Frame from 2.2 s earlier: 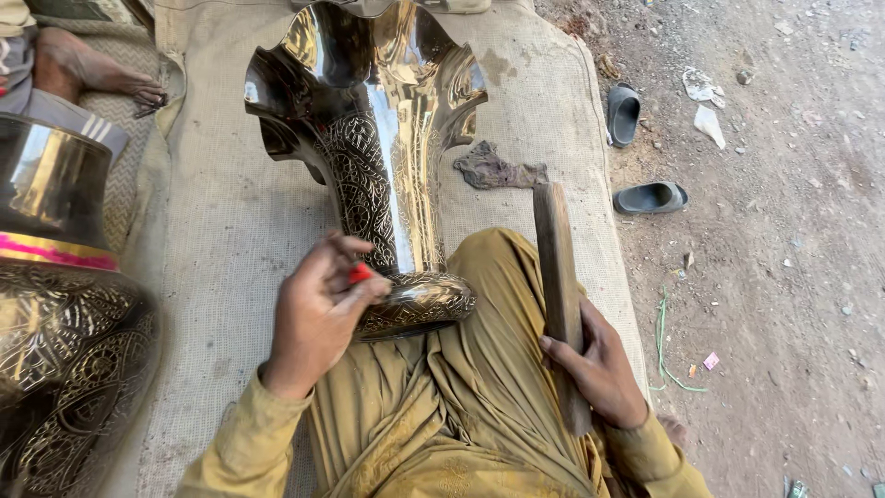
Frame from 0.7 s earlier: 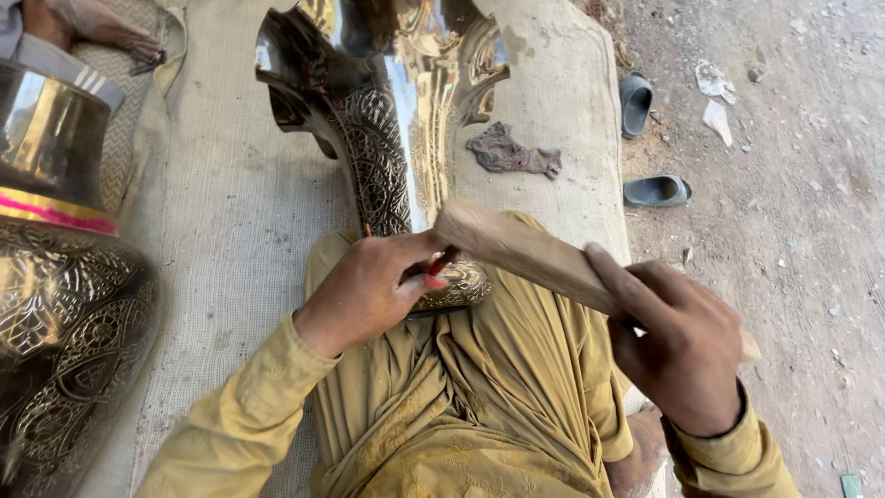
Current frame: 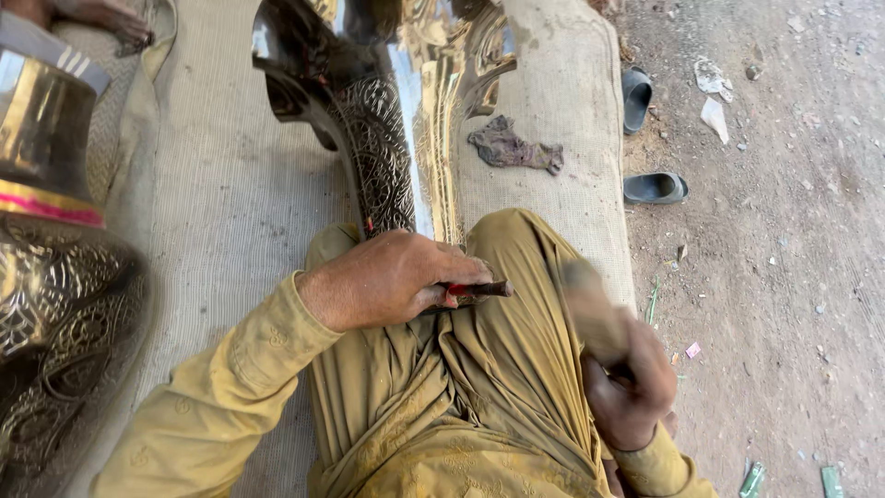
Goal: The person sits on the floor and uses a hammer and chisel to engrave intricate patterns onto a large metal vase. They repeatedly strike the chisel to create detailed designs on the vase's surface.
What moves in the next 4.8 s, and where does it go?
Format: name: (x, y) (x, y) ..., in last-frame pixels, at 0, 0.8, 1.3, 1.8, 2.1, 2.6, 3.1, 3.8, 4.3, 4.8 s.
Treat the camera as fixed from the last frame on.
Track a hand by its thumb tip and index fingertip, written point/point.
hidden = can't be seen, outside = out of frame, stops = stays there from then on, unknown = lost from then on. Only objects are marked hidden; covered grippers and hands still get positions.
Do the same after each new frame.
wooden mallet stick: (600, 321) (625, 281) (596, 263) (568, 277) (585, 255) (595, 280) (578, 263) (614, 314) (591, 319) (579, 343)
small chisel with red band: (473, 290) (465, 269) (422, 271) (402, 294) (425, 271) (452, 272) (410, 290) (428, 297) (441, 290) (473, 317)
left hand: (452, 303)/(490, 275) (457, 285)/(485, 251) (432, 271)/(429, 249) (418, 283)/(406, 271) (442, 272)/(436, 243) (451, 279)/(474, 244) (422, 285)/(408, 272) (433, 292)/(443, 278) (440, 292)/(466, 266) (450, 308)/(487, 308)
right hand: (596, 348)/(625, 313) (620, 316)/(656, 270) (610, 278)/(585, 235) (557, 274)/(489, 239) (598, 273)/(554, 216) (628, 311)/(620, 260) (609, 277)/(554, 229) (640, 333)/(649, 288) (616, 343)/(629, 300) (592, 352)/(608, 331)

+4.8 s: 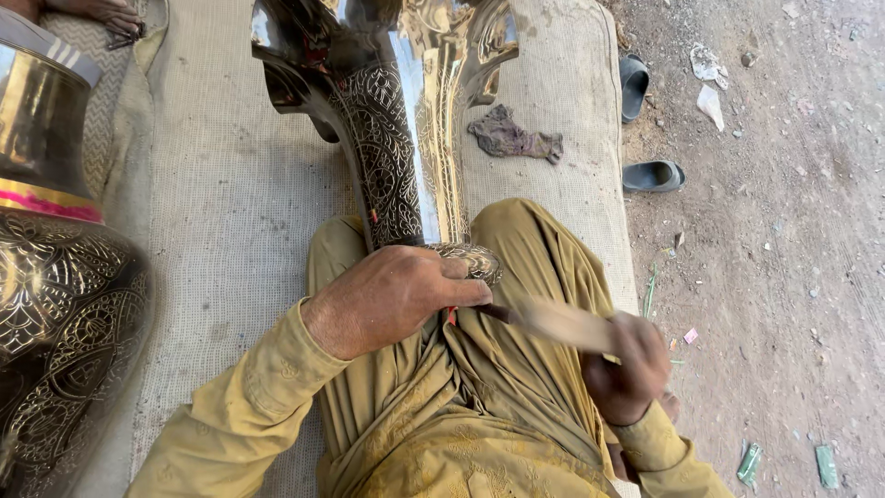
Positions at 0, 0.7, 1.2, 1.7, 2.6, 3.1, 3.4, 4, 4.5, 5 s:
wooden mallet stick: (581, 331) (564, 285) (603, 291) (550, 268) (568, 276) (615, 300) (603, 308) (612, 342) (587, 297) (626, 286)
small chisel with red band: (477, 307) (438, 274) (450, 275) (407, 301) (423, 263) (492, 274) (505, 288) (502, 303) (487, 276) (477, 267)
left hand: (455, 299)/(491, 298) (439, 277)/(460, 247) (445, 282)/(470, 248) (413, 285)/(411, 263) (440, 262)/(443, 238) (469, 282)/(513, 266) (469, 288)/(514, 285) (463, 286)/(509, 299) (463, 279)/(506, 272) (456, 281)/(506, 257)
right hand: (593, 339)/(609, 318) (583, 323)/(580, 268) (624, 297)/(641, 254) (609, 289)/(596, 227) (583, 305)/(591, 247) (590, 309)/(614, 297) (587, 312)/(604, 303) (583, 303)/(604, 303) (601, 304)/(608, 290) (608, 298)/(619, 271)

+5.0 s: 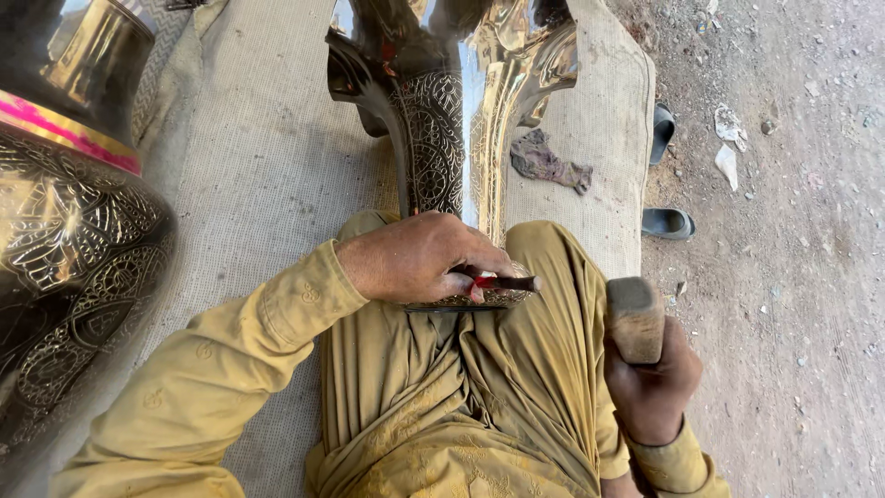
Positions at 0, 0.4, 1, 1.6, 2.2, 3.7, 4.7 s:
wooden mallet stick: (636, 325) (643, 373) (612, 225) (614, 221) (496, 294) (546, 283) (459, 284)
small chisel with red band: (498, 282) (506, 309) (434, 257) (422, 274) hidden (285, 300) (264, 245)
engraved metal vase with flared wavy rim: (454, 138) (454, 138) (454, 138) (454, 138) (454, 138) (479, 123) (437, 129)
left hand: (474, 292)/(528, 277) (477, 305)/(519, 306) (460, 273)/(448, 259) (450, 274)/(430, 272) (457, 295)/(442, 276) (322, 274)/(313, 265) (290, 237)/(290, 229)
right hand: (615, 334)/(632, 309) (604, 333)/(618, 322) (621, 228)/(608, 205) (519, 218)/(550, 182) (392, 312)/(430, 227) (535, 305)/(553, 300) (444, 313)/(466, 285)

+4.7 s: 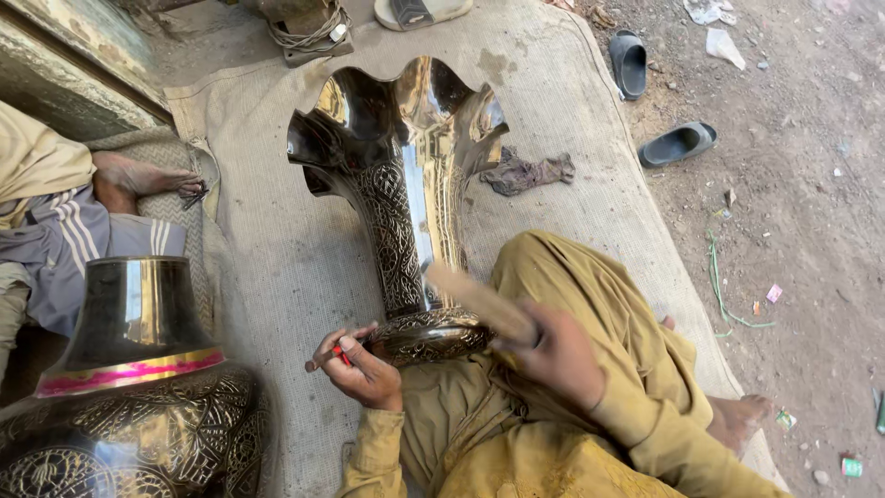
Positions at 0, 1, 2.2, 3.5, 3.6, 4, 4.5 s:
wooden mallet stick: (498, 313) (512, 261) (545, 281) (567, 327) (544, 326) (546, 335) (577, 336)
small chisel with red band: (332, 354) (339, 335) (373, 310) (417, 342) stops
engraved metal vase with flared wavy rim: (411, 214) (406, 204) (423, 190) stops
left hand: (347, 339)/(345, 330) (350, 323)/(346, 312) (406, 306)/(377, 301) (434, 321)/(421, 309) (434, 320)/(424, 307) (431, 324)/(424, 311) (435, 318)/(432, 303)
right hand: (496, 345)/(505, 310) (499, 301)/(505, 262) (549, 295)/(506, 255) (545, 344)/(489, 304) (552, 347)/(497, 298) (562, 350)/(515, 312) (582, 347)/(534, 301)

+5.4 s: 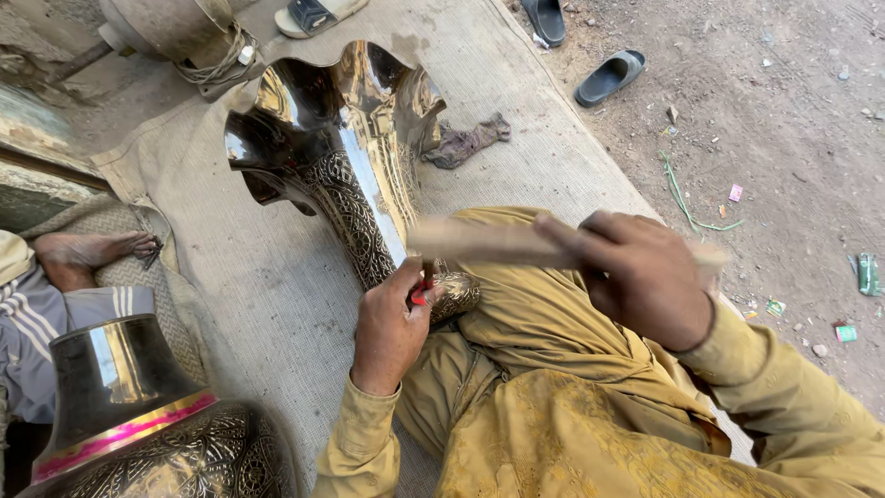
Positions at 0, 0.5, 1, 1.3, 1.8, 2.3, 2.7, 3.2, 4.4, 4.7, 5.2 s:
wooden mallet stick: (567, 248) (573, 267) (550, 254) (562, 251) (565, 266) (545, 255) (524, 278) (514, 315) (556, 267) (571, 267) (578, 245)
small chisel with red band: (423, 285) (438, 282) (412, 289) (426, 281) (434, 290) (430, 298) (416, 326) (413, 321) (418, 306) (425, 302) (440, 291)
left hand: (440, 285)/(427, 265) (444, 289)/(446, 258) (427, 290)/(411, 273) (442, 287)/(436, 259) (441, 292)/(443, 266) (441, 296)/(438, 275) (429, 306)/(422, 288) (426, 312)/(411, 313) (434, 299)/(428, 284) (439, 298)/(434, 278) (451, 288)/(450, 259)
right hand: (586, 270)/(542, 220) (596, 286)/(573, 242) (572, 279)/(543, 227) (595, 276)/(555, 228) (593, 283)/(576, 237) (579, 276)/(549, 224) (568, 286)/(525, 247) (540, 306)/(485, 285) (578, 278)/(533, 241) (593, 282)/(583, 236) (604, 273)/(584, 225)

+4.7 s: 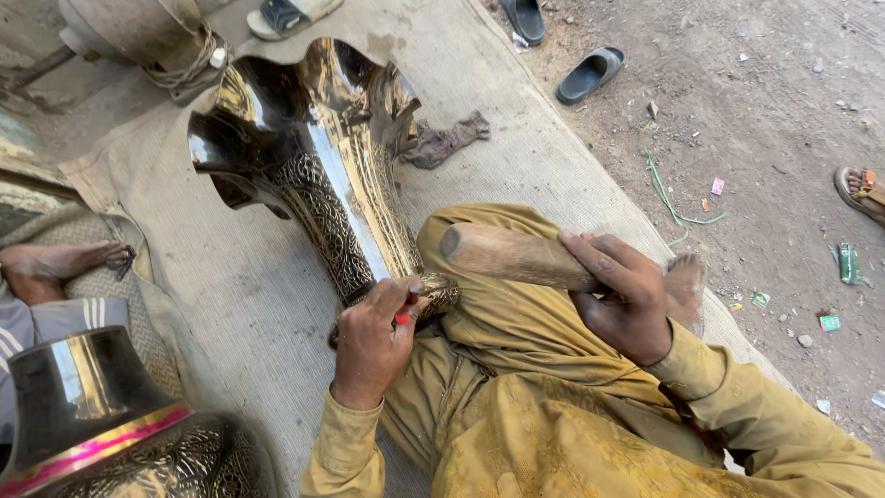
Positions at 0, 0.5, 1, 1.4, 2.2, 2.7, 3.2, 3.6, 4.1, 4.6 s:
wooden mallet stick: (553, 264) (560, 242) (534, 249) (482, 206) (523, 266) (497, 211) (550, 188) (541, 205) (516, 197) (494, 270)
small chisel with red band: (408, 306) (422, 293) (379, 298) (376, 293) (393, 307) (397, 289) (410, 273) (413, 286) (397, 300) hidden
left hand: (422, 300)/(416, 280) (434, 290)/(432, 261) (404, 284)/(379, 283) (397, 275)/(371, 280) (412, 298)/(391, 307) (414, 274)/(392, 276) (421, 267)/(407, 250) (435, 275)/(411, 263) (417, 284)/(392, 287) (423, 304)/(401, 299)
right hand: (576, 279)/(563, 233) (588, 270)/(565, 222) (570, 264)/(531, 223) (536, 210)/(482, 185) (470, 306)/(406, 313) (522, 215)/(464, 196) (556, 188)/(497, 172) (554, 209)/(494, 191) (543, 204)/(482, 183) (517, 248)/(460, 236)

